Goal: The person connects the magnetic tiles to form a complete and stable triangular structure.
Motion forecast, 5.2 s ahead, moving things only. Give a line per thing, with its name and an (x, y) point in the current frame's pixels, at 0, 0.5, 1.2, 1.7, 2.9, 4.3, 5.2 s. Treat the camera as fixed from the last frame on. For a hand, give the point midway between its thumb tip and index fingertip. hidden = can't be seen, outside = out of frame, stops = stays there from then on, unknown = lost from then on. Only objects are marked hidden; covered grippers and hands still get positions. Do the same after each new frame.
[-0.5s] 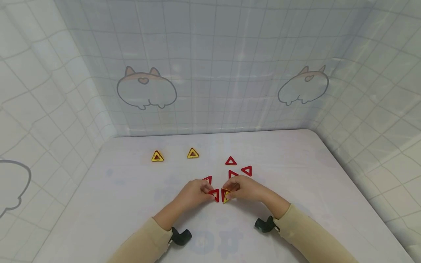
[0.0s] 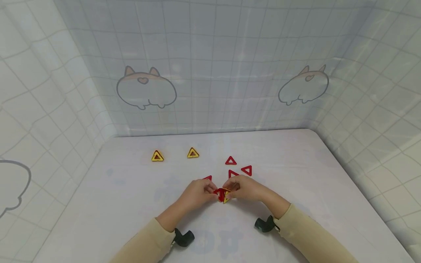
yellow and red magnetic tile pyramid: (226, 196) (226, 196) (226, 197) (226, 197) (217, 166) (219, 152) (218, 152)
left hand: (211, 196) (217, 195) (219, 196) (222, 195) (211, 163) (214, 147) (204, 182)
right hand: (219, 195) (219, 196) (220, 195) (222, 196) (242, 171) (242, 174) (241, 175)

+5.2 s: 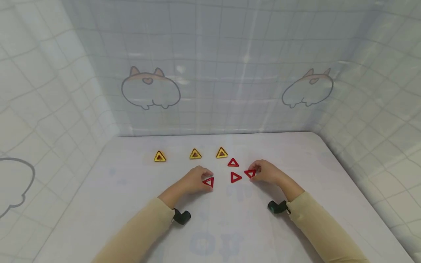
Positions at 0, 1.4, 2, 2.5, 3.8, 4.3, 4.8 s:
red and yellow triangular magnetic tile: (209, 182) (215, 193) (218, 196) (217, 196) (217, 194) stops
red and yellow triangular magnetic tile: (251, 173) (237, 188) (232, 193) (231, 195) (225, 193) (223, 192) (222, 191)
left hand: (207, 183) (213, 197) (216, 200) (213, 200) stops
right hand: (244, 177) (230, 193) (225, 197) (226, 198) (229, 181) (227, 179) (228, 186)

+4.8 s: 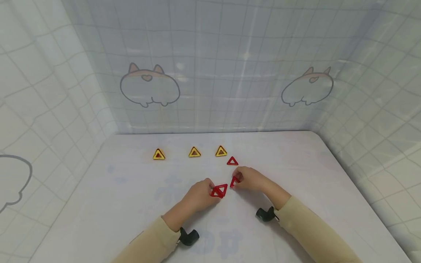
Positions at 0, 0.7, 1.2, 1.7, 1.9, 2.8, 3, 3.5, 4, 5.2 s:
red and yellow triangular magnetic tile: (234, 181) (231, 188) (230, 189) (228, 188) (228, 188) (226, 187) (225, 187) (224, 188) (224, 185) hidden
left hand: (211, 197) (211, 197) (210, 196) (210, 189) (211, 189) (213, 188) (213, 189) (214, 188) stops
right hand: (227, 184) (225, 192) (224, 193) (222, 191) (222, 191) (221, 188) (220, 188) (219, 186) (225, 176) (227, 162)

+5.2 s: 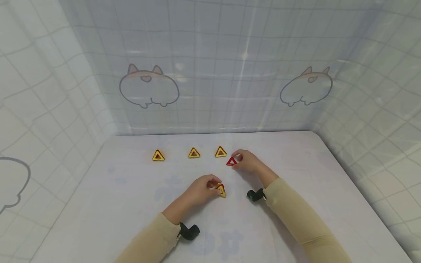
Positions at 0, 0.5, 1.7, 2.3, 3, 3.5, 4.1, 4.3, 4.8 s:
red and yellow triangular magnetic tile: (232, 162) (232, 163) (232, 185) (228, 188) (225, 188) (225, 189) (223, 186) hidden hidden
right hand: (226, 163) (227, 165) (227, 186) (222, 190) (220, 190) (220, 189) (218, 187) stops

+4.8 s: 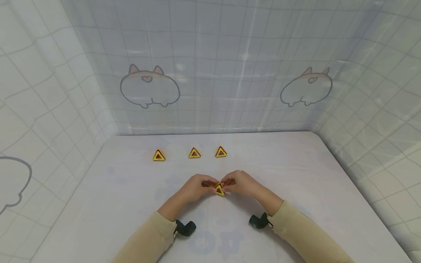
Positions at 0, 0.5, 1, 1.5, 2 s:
red and yellow triangular magnetic tile: (220, 190) (220, 189) (220, 189) (235, 174) (249, 158)
left hand: (212, 189) (212, 189) (202, 183) (185, 177) (164, 171)
right hand: (216, 189) (216, 188) (215, 187) (231, 172) (244, 157)

